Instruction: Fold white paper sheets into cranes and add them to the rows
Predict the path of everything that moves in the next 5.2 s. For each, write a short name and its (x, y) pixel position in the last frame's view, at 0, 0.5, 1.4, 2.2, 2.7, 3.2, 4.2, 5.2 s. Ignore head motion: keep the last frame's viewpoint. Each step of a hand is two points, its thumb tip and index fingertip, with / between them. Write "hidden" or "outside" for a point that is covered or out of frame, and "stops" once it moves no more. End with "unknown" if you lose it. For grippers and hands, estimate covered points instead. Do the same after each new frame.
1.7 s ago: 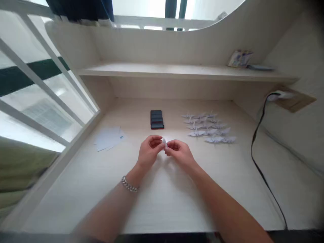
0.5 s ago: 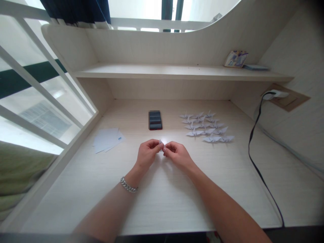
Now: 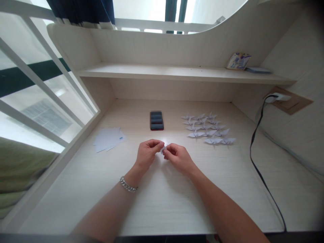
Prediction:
left hand: (164, 145)/(163, 144) (165, 146)/(166, 146) (163, 142)/(166, 143) (166, 148)/(165, 146) (167, 147)/(168, 147) (167, 147)/(168, 149) (167, 148)/(167, 148) (166, 147)/(166, 147)
right hand: (164, 151)/(164, 154) (165, 149)/(165, 152) (167, 148)/(165, 148) (167, 148)/(167, 145) (168, 148)/(168, 148) (168, 149)/(168, 150) stops

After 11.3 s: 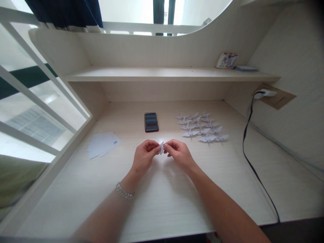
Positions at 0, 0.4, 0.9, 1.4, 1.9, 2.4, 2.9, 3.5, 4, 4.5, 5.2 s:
left hand: (161, 148)/(158, 146) (162, 149)/(162, 148) (161, 147)/(161, 149) (162, 149)/(161, 146) (161, 150)/(162, 147) (162, 149)/(162, 149) (161, 148)/(161, 153) (162, 148)/(161, 155) (158, 144)/(159, 149) (161, 148)/(161, 154) (160, 145)/(161, 153)
right hand: (164, 146)/(164, 148) (165, 146)/(163, 150) (165, 147)/(163, 149) (166, 147)/(163, 148) (166, 148)/(164, 147) (165, 148)/(164, 153) (163, 149)/(164, 155) (163, 149)/(164, 157) (167, 145)/(167, 151) (166, 147)/(166, 154) (168, 145)/(169, 152)

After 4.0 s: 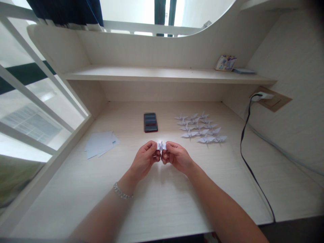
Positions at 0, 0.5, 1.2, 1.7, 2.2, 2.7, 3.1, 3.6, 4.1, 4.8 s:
right hand: (166, 145)/(166, 151) (165, 148)/(165, 155) (167, 146)/(168, 152) (168, 145)/(168, 153) (166, 147)/(168, 154) (169, 145)/(169, 152) (169, 144)/(168, 152) (175, 139)/(175, 153) (177, 138)/(177, 152) (174, 138)/(174, 147)

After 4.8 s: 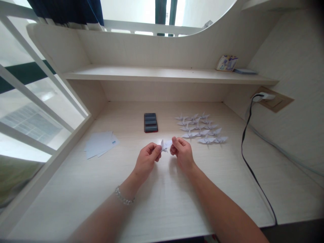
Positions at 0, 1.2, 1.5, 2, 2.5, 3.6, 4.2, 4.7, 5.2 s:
white paper crane: (165, 146) (165, 147) (165, 146) (167, 143) (167, 143) (162, 144) (161, 143) (177, 140) (191, 141)
left hand: (162, 147)/(160, 153) (162, 148)/(161, 155) (162, 147)/(161, 154) (156, 142)/(157, 149) (156, 143)/(157, 148) (157, 145)/(157, 148) (158, 145)/(159, 148) (159, 146)/(160, 148) (162, 149)/(163, 150)
right hand: (175, 138)/(175, 148) (174, 138)/(174, 149) (169, 141)/(170, 149) (173, 139)/(175, 145) (172, 139)/(173, 146) (171, 139)/(168, 146) (164, 148)/(163, 148) (180, 143)/(179, 146) (193, 144)/(193, 146)

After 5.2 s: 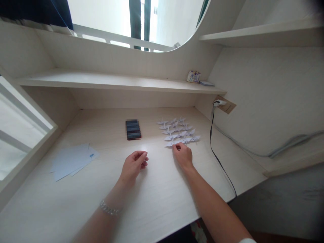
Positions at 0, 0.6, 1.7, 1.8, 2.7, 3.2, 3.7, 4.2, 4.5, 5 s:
white paper sheet: (68, 161) (68, 161) (68, 161) (68, 161) (68, 161) (68, 161) (68, 161) (65, 161) (63, 160) (54, 156)
left hand: (148, 154)/(148, 155) (149, 154)/(149, 156) (149, 155)/(149, 156) (149, 155)/(149, 157) (136, 151)/(136, 153) (130, 153)/(131, 154) (79, 160)/(74, 159) (67, 163)/(55, 168) (66, 163)/(49, 167) (55, 161)/(47, 165)
right hand: (175, 145)/(174, 147) (176, 146)/(175, 147) (176, 146)/(175, 148) (176, 146)/(175, 148) (154, 160)/(156, 165) (144, 154)/(144, 159) stops

